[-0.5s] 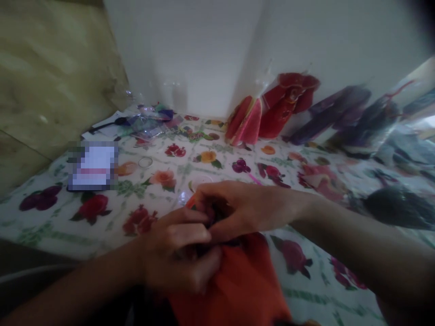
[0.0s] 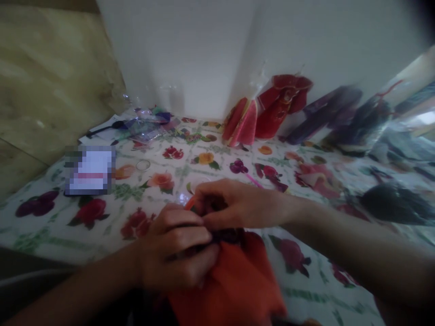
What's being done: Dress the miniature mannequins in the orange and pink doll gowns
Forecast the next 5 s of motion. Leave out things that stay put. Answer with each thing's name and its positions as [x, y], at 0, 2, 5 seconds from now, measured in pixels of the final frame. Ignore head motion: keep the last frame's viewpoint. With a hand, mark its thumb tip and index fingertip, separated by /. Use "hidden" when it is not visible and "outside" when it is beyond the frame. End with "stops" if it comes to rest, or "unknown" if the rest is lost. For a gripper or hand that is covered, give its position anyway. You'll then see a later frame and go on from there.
miniature mannequin in orange gown: [221, 249] [232, 166] [237, 170]
left hand: [209, 245]/[214, 255] [218, 150]/[216, 134] unknown
right hand: [198, 226]/[195, 221] [264, 159]/[254, 136] [244, 94]/[243, 118]

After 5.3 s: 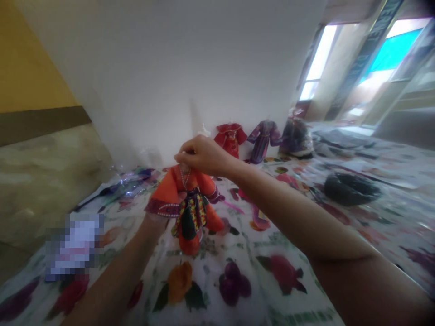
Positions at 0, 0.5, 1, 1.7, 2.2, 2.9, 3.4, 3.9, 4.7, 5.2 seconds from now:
miniature mannequin in orange gown: [190, 201] [191, 201] [192, 201] [185, 203] [185, 203] [185, 207] [189, 205] [185, 205] [177, 205] [178, 206]
left hand: [187, 195]/[180, 179] [185, 202]/[181, 186] [197, 201]/[190, 180] [176, 179]/[178, 158] [184, 180]/[179, 162] [189, 189]/[184, 167] [190, 189]/[184, 170] unknown
right hand: [179, 157]/[183, 167] [181, 156]/[187, 168] [180, 156]/[187, 166] [172, 154]/[182, 160] [186, 184]/[188, 174] [203, 175]/[191, 161] [208, 179]/[207, 180] [220, 163]/[209, 159] [184, 187]/[176, 190] [182, 190]/[178, 194]

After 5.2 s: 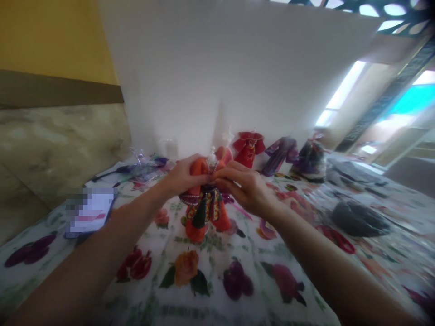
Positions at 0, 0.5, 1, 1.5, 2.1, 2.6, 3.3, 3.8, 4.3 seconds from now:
miniature mannequin in orange gown: [207, 194] [208, 194] [209, 193] [214, 194] [216, 196] [212, 197] stops
left hand: [215, 178]/[211, 168] [215, 178]/[209, 170] [216, 178]/[211, 166] [215, 181]/[210, 162] [206, 187]/[204, 161] [186, 183]/[181, 171] [187, 189]/[182, 178] [174, 177]/[172, 166] [181, 179]/[176, 162]
right hand: [219, 180]/[212, 183] [220, 180]/[213, 183] [234, 172]/[228, 173] [236, 158]/[232, 162] [231, 164]/[230, 163] [216, 155]/[216, 147] [206, 162]/[208, 152] [208, 164]/[210, 156] [208, 165]/[211, 158]

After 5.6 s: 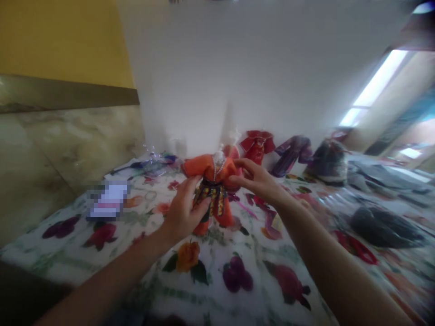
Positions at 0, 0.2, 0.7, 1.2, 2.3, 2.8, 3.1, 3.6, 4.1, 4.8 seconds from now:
miniature mannequin in orange gown: [213, 187] [217, 188] [222, 188] [221, 189] stops
left hand: [207, 197]/[203, 177] [212, 195]/[208, 176] [218, 188]/[212, 174] [218, 186]/[211, 174] [216, 185]/[213, 176] [219, 178]/[215, 174] [220, 178]/[215, 173] [219, 177]/[213, 171] [221, 180]/[214, 174] [197, 190]/[192, 182]
right hand: [228, 178]/[228, 167] [229, 186]/[231, 178] [241, 175]/[246, 175] [232, 182]/[232, 177] [237, 177]/[234, 174] [240, 172]/[241, 173] [238, 173]/[243, 176] [232, 179]/[234, 175] [235, 181]/[230, 172] [226, 142]/[222, 144]

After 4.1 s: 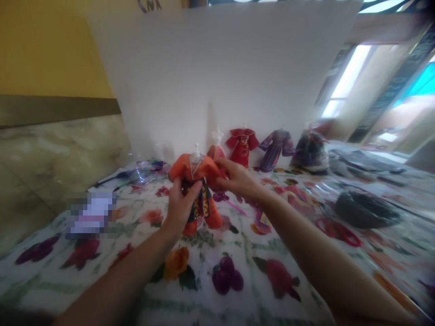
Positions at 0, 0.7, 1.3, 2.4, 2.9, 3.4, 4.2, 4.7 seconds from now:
miniature mannequin in orange gown: [198, 190] [196, 191] [194, 191] [197, 192] [197, 190] [200, 172] [199, 143] [193, 143]
left hand: [200, 181]/[195, 176] [177, 193]/[172, 186] [183, 195]/[179, 194] [179, 200]/[180, 199] [176, 214]/[180, 213] [174, 203]/[176, 205] [176, 205]/[179, 206] [177, 206]/[180, 209]
right hand: [214, 181]/[210, 172] [199, 143]/[197, 146] [196, 144]/[197, 150] [198, 143]/[198, 150] [200, 143]/[200, 149] [199, 127]/[200, 133] [201, 110]/[200, 114] [195, 114]/[194, 118]

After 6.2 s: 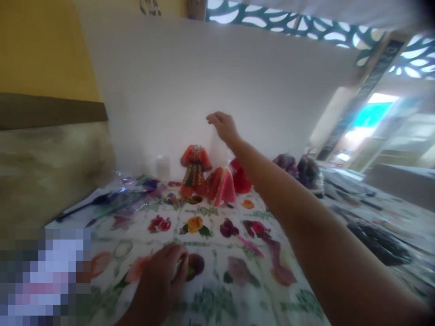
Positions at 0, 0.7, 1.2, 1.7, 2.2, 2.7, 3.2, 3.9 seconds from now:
left hand: [185, 259]/[187, 264] [182, 254]/[182, 252] [183, 243]/[178, 238] [183, 203]/[179, 197] [225, 176]/[221, 172] [219, 227]/[220, 225] [212, 232]/[211, 230] [215, 241]/[212, 243]
right hand: [210, 115]/[207, 122] [280, 199]/[275, 209] [271, 237]/[270, 247] [266, 244]/[264, 252] [265, 247]/[267, 258] [265, 243]/[266, 255] [263, 247]/[263, 256] [264, 249]/[264, 257]

